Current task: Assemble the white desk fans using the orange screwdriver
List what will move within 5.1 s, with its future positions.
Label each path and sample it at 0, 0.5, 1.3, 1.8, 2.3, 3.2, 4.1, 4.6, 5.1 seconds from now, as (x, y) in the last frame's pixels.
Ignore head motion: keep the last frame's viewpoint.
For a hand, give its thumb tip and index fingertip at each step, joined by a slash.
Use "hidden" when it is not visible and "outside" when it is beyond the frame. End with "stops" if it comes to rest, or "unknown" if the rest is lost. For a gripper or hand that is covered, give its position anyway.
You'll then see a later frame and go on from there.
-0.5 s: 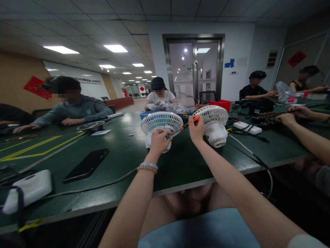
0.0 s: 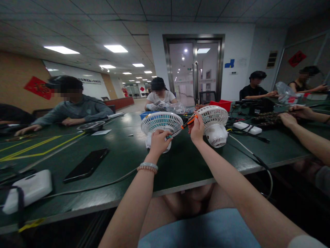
orange and black screwdriver: (188, 124) (188, 123) (188, 125) (188, 125) (188, 124) (190, 130) stops
right hand: (197, 118)/(194, 113) (195, 117)/(193, 116) (195, 117)/(193, 120) (195, 117)/(194, 118) (197, 118)/(194, 119) (197, 125)/(196, 126) (196, 128)/(195, 127) (197, 127)/(197, 127) (197, 127)/(193, 126)

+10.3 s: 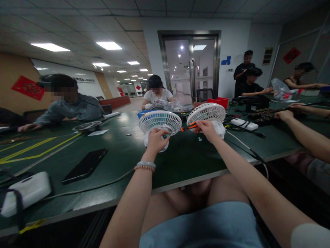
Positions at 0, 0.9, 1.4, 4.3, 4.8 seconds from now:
orange and black screwdriver: (188, 127) (188, 127) (188, 127) (191, 156) (192, 150)

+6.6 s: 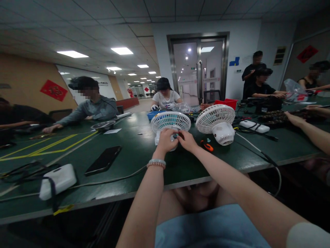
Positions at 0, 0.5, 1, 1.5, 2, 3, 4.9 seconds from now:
left hand: (176, 139)/(178, 133) (157, 135)/(155, 140) (159, 133)/(154, 134) (164, 130)/(151, 127) (168, 130)/(152, 130) (168, 130)/(152, 125) (161, 132)/(152, 134)
right hand: (178, 137)/(177, 134) (175, 141)/(176, 134) (178, 142)/(178, 135) (179, 144)/(178, 137) (182, 146)/(179, 139) (174, 147)/(172, 139) (180, 145)/(177, 142)

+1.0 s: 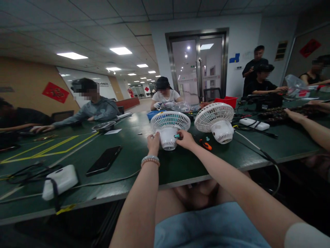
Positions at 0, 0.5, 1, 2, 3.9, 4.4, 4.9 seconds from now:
left hand: (158, 133)/(153, 134) (163, 130)/(150, 126) (166, 130)/(151, 130) (166, 129)/(150, 125) (159, 132)/(151, 134) (156, 134)/(147, 137) (158, 133)/(148, 134)
right hand: (176, 141)/(176, 134) (177, 144)/(177, 136) (181, 145)/(178, 138) (173, 146)/(170, 138) (179, 145)/(176, 141) stops

